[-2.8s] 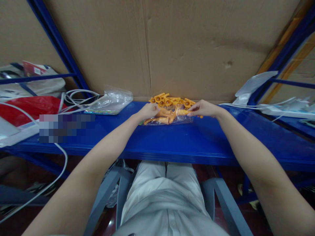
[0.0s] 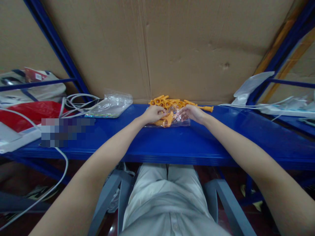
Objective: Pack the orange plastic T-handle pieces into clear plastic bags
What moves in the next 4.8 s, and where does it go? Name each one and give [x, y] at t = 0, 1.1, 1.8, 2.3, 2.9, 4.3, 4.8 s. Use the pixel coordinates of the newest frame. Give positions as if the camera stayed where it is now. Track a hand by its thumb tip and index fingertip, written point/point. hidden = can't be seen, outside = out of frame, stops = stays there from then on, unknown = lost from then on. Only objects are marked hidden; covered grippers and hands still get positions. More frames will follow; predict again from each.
clear plastic bag of orange pieces: [169, 119] [172, 126] [173, 121] [173, 121] [177, 123] [173, 123] [174, 123]
left hand: [167, 115]/[165, 116] [168, 116]/[166, 113] [166, 102]/[168, 109] [164, 101]/[165, 105] [167, 106]/[167, 105] [156, 110]/[159, 112] [162, 108]/[160, 110]
right hand: [179, 108]/[178, 115] [185, 114]/[192, 117] [187, 99]/[188, 101] [186, 96]/[188, 100] [185, 99]/[186, 100] [188, 109]/[186, 111] [181, 104]/[189, 106]

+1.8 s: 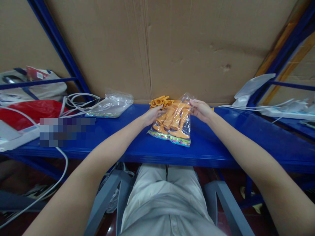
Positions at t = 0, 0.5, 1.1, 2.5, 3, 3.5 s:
left hand: [167, 103]/[169, 109] [165, 101]/[166, 106] [168, 107]/[168, 105] [156, 110]/[159, 112] [162, 109]/[160, 111] [163, 108]/[160, 109]
right hand: [187, 100]/[189, 102] [187, 97]/[189, 101] [186, 100]/[186, 101] [188, 110]/[187, 112] [181, 105]/[190, 107] [180, 105]/[175, 108]

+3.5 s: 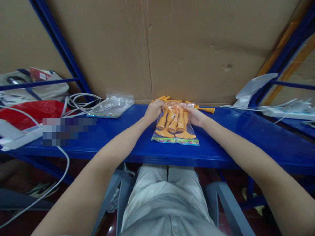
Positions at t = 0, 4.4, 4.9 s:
clear plastic bag of orange pieces: [175, 123] [253, 116] [253, 116]
clear plastic bag with colorful header: [113, 106] [118, 102] [118, 80]
left hand: [163, 108]/[161, 109] [120, 105]/[120, 106] [119, 76]/[113, 77]
right hand: [180, 105]/[176, 108] [220, 96]/[218, 91] [215, 95]/[217, 93]

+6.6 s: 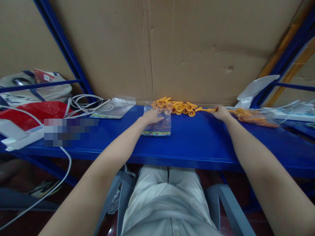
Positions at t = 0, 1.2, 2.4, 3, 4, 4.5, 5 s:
clear plastic bag with colorful header: [158, 122] [154, 122] [166, 124] [170, 124] [173, 121] [169, 119] [164, 117]
orange plastic T-handle piece: [208, 110] [213, 107] [186, 92] [186, 100] [178, 110] [176, 110] [172, 110]
left hand: [163, 118]/[161, 111] [149, 111]/[150, 108] [169, 105]/[171, 106] [175, 103]/[175, 105] [178, 101]/[179, 102] [178, 102]/[181, 99] unknown
right hand: [209, 112]/[212, 110] [217, 99]/[222, 98] [192, 85]/[196, 84] [191, 95]/[193, 91] [182, 101]/[183, 95] [179, 105]/[181, 101] [176, 106]/[180, 106]

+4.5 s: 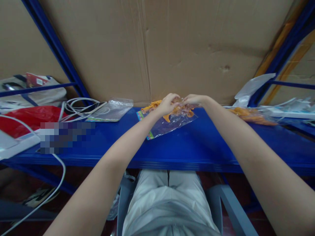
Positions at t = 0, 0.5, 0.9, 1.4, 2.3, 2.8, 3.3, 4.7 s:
orange plastic T-handle piece: [174, 111] [170, 111] [169, 109] [168, 114] [159, 121] [160, 123] [157, 124] [160, 128]
right hand: [177, 106]/[179, 102] [174, 107]/[178, 106] [177, 105]/[178, 104] [176, 112]/[178, 109] [167, 118]/[171, 116] [167, 121]/[171, 119] [166, 121]/[165, 118] [185, 111]/[191, 113]

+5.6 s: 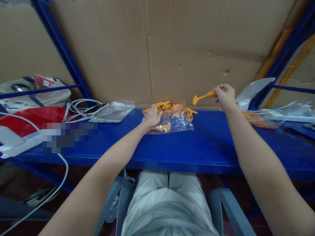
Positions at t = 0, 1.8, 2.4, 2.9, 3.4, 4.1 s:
orange plastic T-handle piece: [206, 96] [172, 118] [168, 118] [163, 119] stops
right hand: [212, 89]/[211, 90] [175, 124]/[177, 123] [171, 121]/[169, 116] [171, 121]/[170, 116] [170, 128]/[169, 126] [195, 114]/[189, 111]

